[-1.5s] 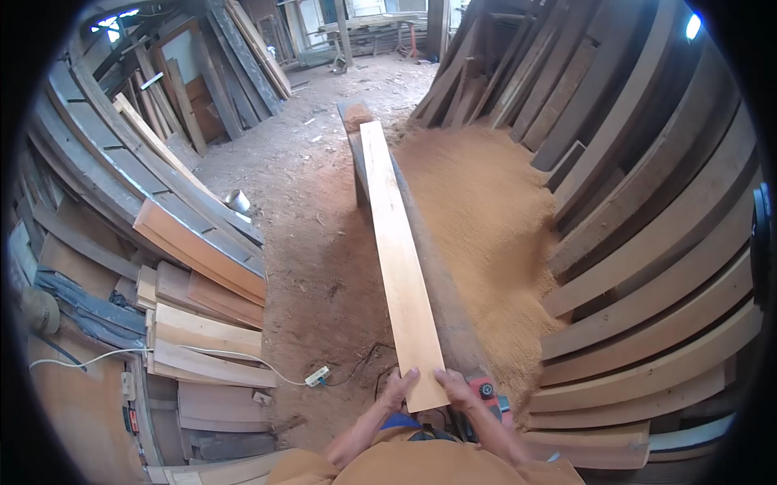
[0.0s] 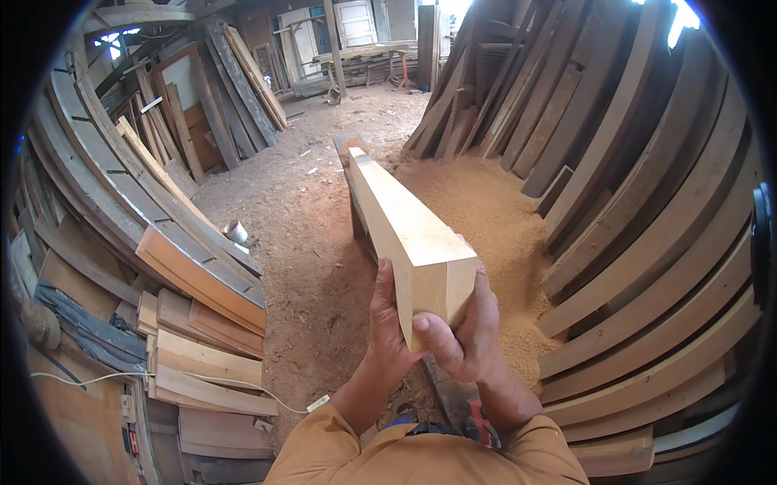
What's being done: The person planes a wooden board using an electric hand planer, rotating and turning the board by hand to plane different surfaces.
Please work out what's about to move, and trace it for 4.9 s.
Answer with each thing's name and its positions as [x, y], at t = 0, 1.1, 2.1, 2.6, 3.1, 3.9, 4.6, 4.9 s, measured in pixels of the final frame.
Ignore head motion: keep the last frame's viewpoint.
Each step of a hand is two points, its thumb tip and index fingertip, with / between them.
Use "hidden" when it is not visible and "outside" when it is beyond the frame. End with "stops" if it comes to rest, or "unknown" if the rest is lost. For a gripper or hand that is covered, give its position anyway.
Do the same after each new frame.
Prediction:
long pale wooden board: [386, 209] [380, 208] [390, 201] [401, 199] [394, 246] [394, 303] [414, 295] [392, 288]
red electric hand planer: [481, 427] [481, 427] [481, 427] [481, 427] [481, 427] [481, 427] [507, 410] [500, 398]
left hand: [374, 263]/[421, 242] [308, 283]/[353, 264] [378, 262]/[403, 248] [401, 248]/[424, 235] [401, 330]/[420, 329] [400, 395]/[409, 398] [442, 407]/[438, 404] [454, 459]/[445, 448]
right hand: [420, 319]/[454, 243] [411, 298]/[436, 245] [478, 275]/[477, 239] [507, 259]/[493, 241] [466, 366]/[461, 332] [504, 414]/[512, 408] [502, 431]/[503, 421] [499, 411]/[493, 412]

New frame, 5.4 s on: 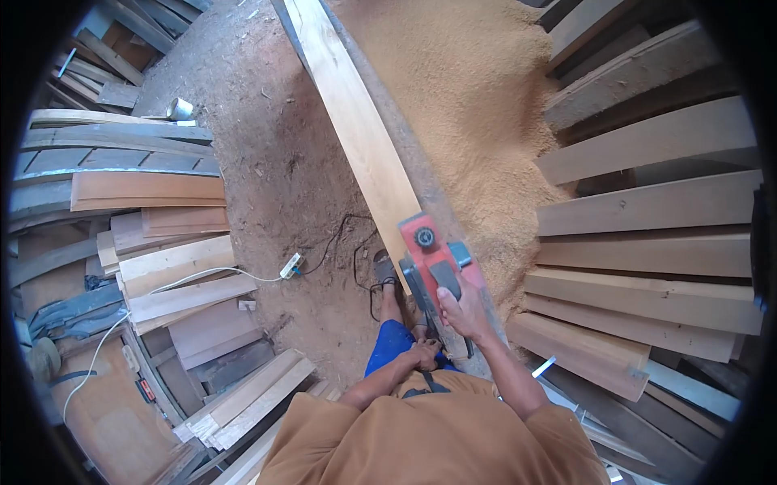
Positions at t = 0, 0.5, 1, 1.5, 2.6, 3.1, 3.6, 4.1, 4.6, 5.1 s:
long pale wooden board: [354, 121] [354, 121] [354, 121] [331, 75] [356, 115] [356, 115] [356, 115] [335, 82] [337, 82] [354, 105]
red electric hand planer: [435, 269] [374, 145] [323, 42] [305, 5] [393, 210] [396, 229] [321, 64] [297, 13] [296, 13] [335, 136]
left hand: [436, 365]/[441, 345] [380, 300]/[373, 298] [325, 183]/[337, 200] [360, 158]/[356, 164] [335, 254]/[362, 260] [334, 286]/[354, 286] [330, 184]/[350, 184] [355, 160]/[354, 157] [359, 163]/[350, 161] [326, 211]/[355, 216]
right hand: [440, 290]/[443, 283] [378, 149]/[390, 160] [327, 43]/[339, 56] outside/[315, 9] [406, 233]/[407, 229] [405, 256]/[414, 250] [322, 65]/[335, 81] [294, 1]/[304, 19] outside/[300, 10] [352, 146]/[355, 152]

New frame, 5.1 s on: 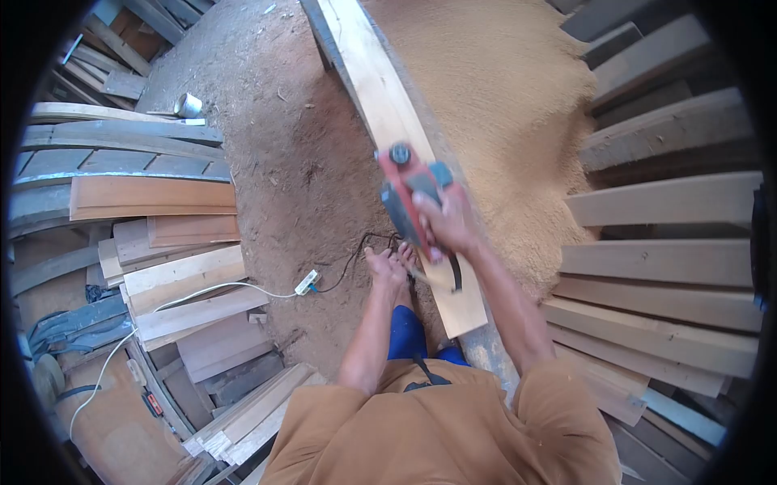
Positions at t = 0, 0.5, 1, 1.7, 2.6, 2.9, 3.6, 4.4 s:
long pale wooden board: [392, 121] [392, 121] [392, 121] [377, 92] [385, 99] [412, 144] [411, 179] [438, 252]
red electric hand planer: [413, 198] [459, 345] [399, 180] [337, 33] [502, 269] [526, 339] [512, 346] [508, 340]
left hand: [364, 247]/[391, 250] [394, 328]/[417, 333] [355, 255]/[382, 252] [408, 210]/[402, 204] [402, 258]/[396, 260] [456, 300]/[439, 291] [432, 322]/[400, 311] [436, 372]/[448, 335]
right hand: [416, 198]/[417, 202] [463, 373]/[464, 356] [395, 180]/[404, 192] [326, 8]/[336, 31] [505, 271]/[502, 272] [523, 342]/[534, 318] [508, 352]/[510, 351] [505, 351]/[505, 345]

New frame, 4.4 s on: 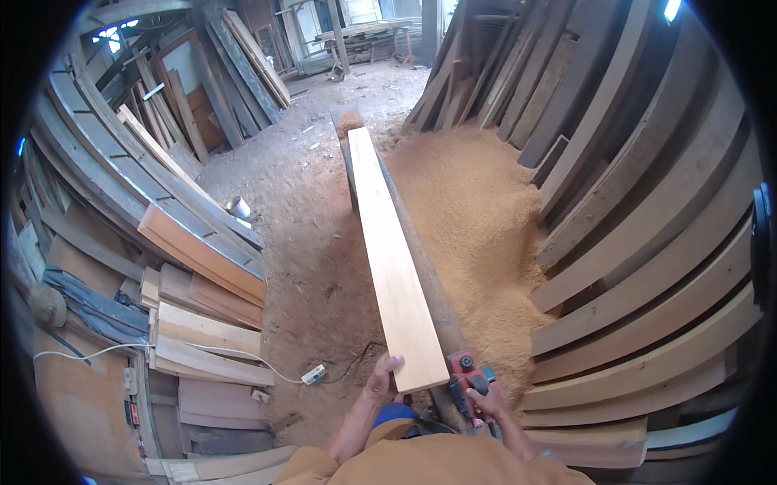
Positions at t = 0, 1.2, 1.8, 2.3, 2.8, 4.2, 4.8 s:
long pale wooden board: [386, 242] [365, 187] [376, 185] [361, 188] [369, 190] [390, 185] [398, 254]
red electric hand planer: [471, 386] [473, 389] [472, 389] [471, 390] [472, 387] [471, 389] [483, 363]
left hand: [399, 358]/[411, 348] [311, 261]/[345, 225] [325, 261]/[362, 230] [306, 262]/[340, 225] [321, 268]/[355, 231] [374, 264]/[408, 239] [422, 371]/[407, 363]
right hand: [468, 392]/[471, 393] [467, 396]/[471, 400] [467, 397]/[470, 399] [468, 395]/[471, 398] [467, 396]/[471, 400] [470, 398]/[472, 398] [482, 362]/[478, 365]

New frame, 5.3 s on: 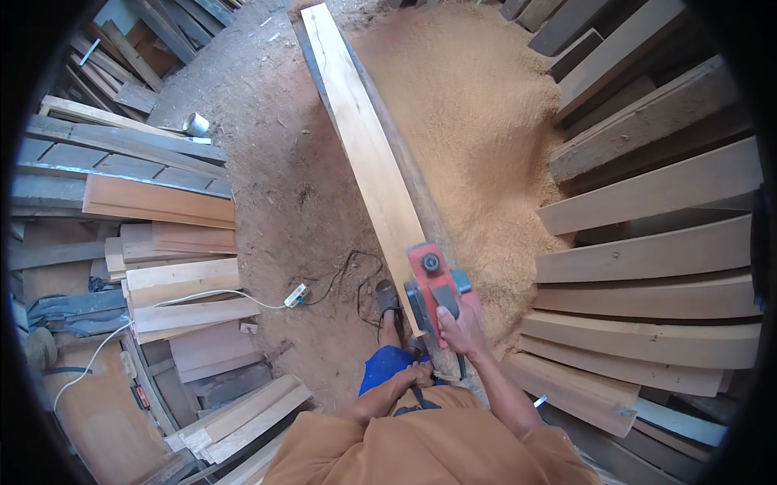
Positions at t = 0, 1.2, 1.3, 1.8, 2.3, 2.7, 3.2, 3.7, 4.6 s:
long pale wooden board: [373, 158] [349, 111] [348, 107] [351, 101] [363, 142] stops
red electric hand planer: [438, 293] [344, 66] [343, 62] [335, 39] [367, 135] [414, 293] [365, 152] [332, 67] [433, 282]
left hand: [434, 382]/[431, 364] [371, 192]/[361, 196] [370, 191]/[362, 192] [369, 190]/[361, 189] [351, 227]/[366, 220] [354, 303]/[374, 305] [343, 272]/[359, 272] [347, 266]/[357, 268] [370, 298]/[389, 301]
right hand: [440, 308]/[441, 310] [339, 47]/[348, 69] [338, 43]/[347, 64] [329, 21]/[334, 33] [362, 126]/[368, 140] [413, 310]/[417, 303] [357, 148]/[365, 160] [321, 46]/[328, 64] [434, 302]/[435, 292]

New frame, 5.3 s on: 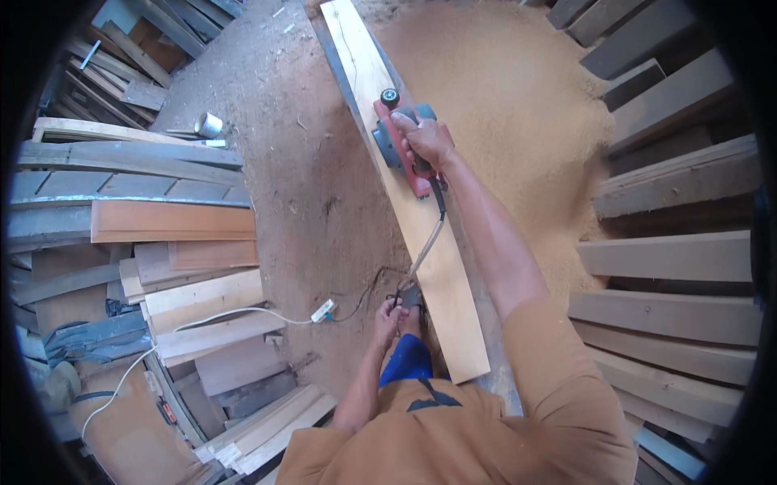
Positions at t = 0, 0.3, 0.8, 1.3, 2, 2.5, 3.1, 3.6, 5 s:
long pale wooden board: [396, 164] [396, 164] [396, 164] [396, 164] [396, 164] [396, 164] [405, 177] [396, 188] [337, 141]
red electric hand planer: [406, 141] [439, 263] [436, 290] [378, 125] [484, 345] [449, 230] [521, 359] [515, 380] [502, 373]
left hand: [398, 307]/[401, 303] [404, 348]/[403, 346] [404, 358]/[401, 355] [398, 318]/[397, 320] [414, 374]/[409, 369] [404, 352]/[398, 350] [442, 333]/[437, 324] [436, 358]/[439, 346] outside
right hand: [395, 120]/[405, 145] [438, 272]/[441, 266] [431, 306]/[435, 302] [367, 100]/[376, 123] [488, 372]/[488, 351] [444, 227]/[447, 224] [523, 356]/[521, 346] [511, 384]/[521, 366] [497, 376]/[498, 382]

